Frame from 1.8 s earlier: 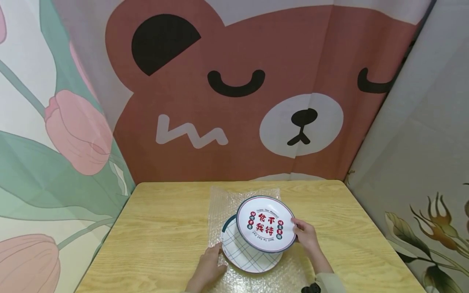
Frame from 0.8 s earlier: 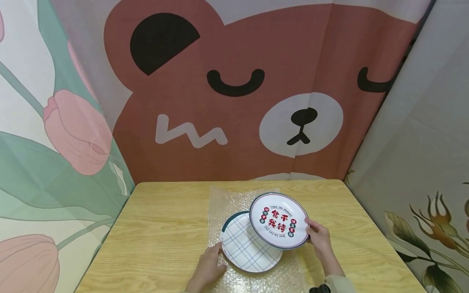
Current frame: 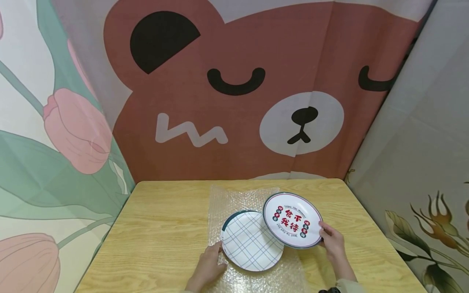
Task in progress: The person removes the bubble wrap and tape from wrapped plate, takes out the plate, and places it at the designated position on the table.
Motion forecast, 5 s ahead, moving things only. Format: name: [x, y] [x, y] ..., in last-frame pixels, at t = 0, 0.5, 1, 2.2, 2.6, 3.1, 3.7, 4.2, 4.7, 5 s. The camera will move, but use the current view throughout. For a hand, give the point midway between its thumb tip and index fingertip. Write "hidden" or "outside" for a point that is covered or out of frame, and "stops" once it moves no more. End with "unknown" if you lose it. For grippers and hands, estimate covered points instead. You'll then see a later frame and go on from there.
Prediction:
white plate with red Chinese characters: [292, 221] [303, 220] [314, 222] [316, 226] stops
right hand: [322, 226] [332, 229] [342, 232] [344, 240] [341, 238] [343, 242] [343, 243] [345, 242] stops

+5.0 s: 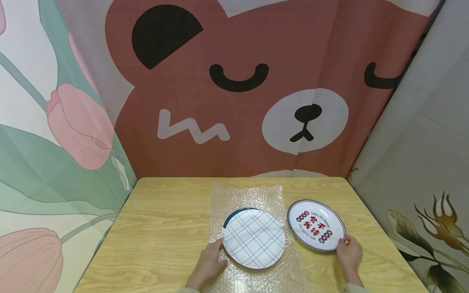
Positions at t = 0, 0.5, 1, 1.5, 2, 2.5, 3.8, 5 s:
right hand: [349, 239] [344, 235] [333, 230] [318, 229] [306, 229] [296, 231] [280, 239] [284, 239]

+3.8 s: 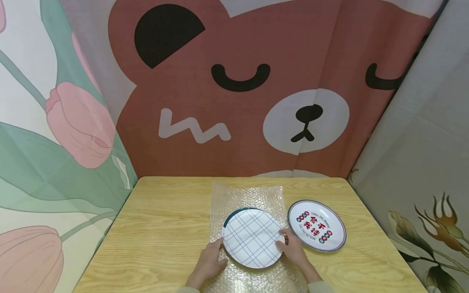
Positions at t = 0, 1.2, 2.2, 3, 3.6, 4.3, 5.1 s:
white plate with blue plaid pattern: [254, 238] [257, 240] [258, 243] [260, 241] [264, 236] [272, 232] [280, 229]
right hand: [280, 238] [284, 239] [287, 236] [288, 234] [292, 232] [302, 231] [310, 232]

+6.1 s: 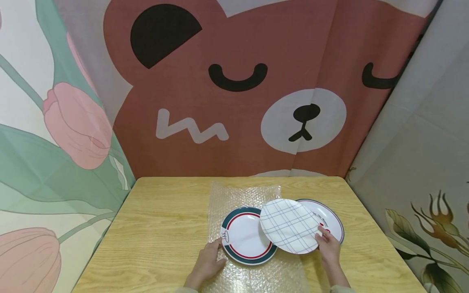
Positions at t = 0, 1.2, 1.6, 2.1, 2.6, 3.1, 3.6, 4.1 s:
white plate with blue plaid pattern: [291, 226] [308, 226] [311, 226] [315, 227] stops
right hand: [320, 231] [336, 237] [340, 239] [345, 240] [347, 243] [348, 243] stops

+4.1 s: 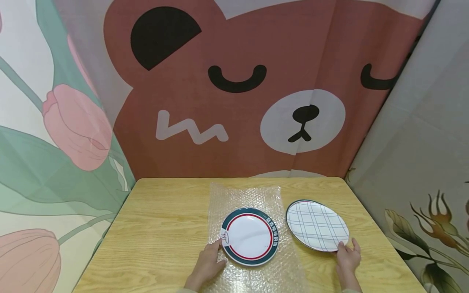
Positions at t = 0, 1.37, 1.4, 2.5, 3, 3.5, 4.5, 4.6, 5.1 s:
right hand: [351, 243] [345, 248] [345, 248] [347, 247] [339, 239] [329, 232] [307, 234] [306, 234] [300, 233]

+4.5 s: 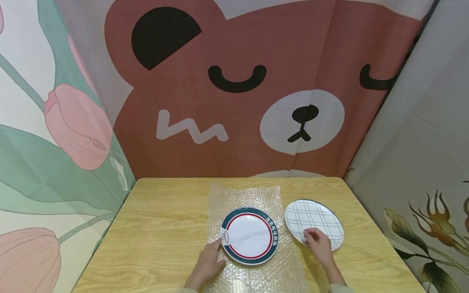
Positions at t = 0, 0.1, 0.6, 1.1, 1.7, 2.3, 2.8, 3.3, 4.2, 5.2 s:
right hand: [306, 233] [305, 233] [299, 232] [294, 234] [288, 235] [284, 237] [281, 238] [279, 238] [276, 240] [274, 240]

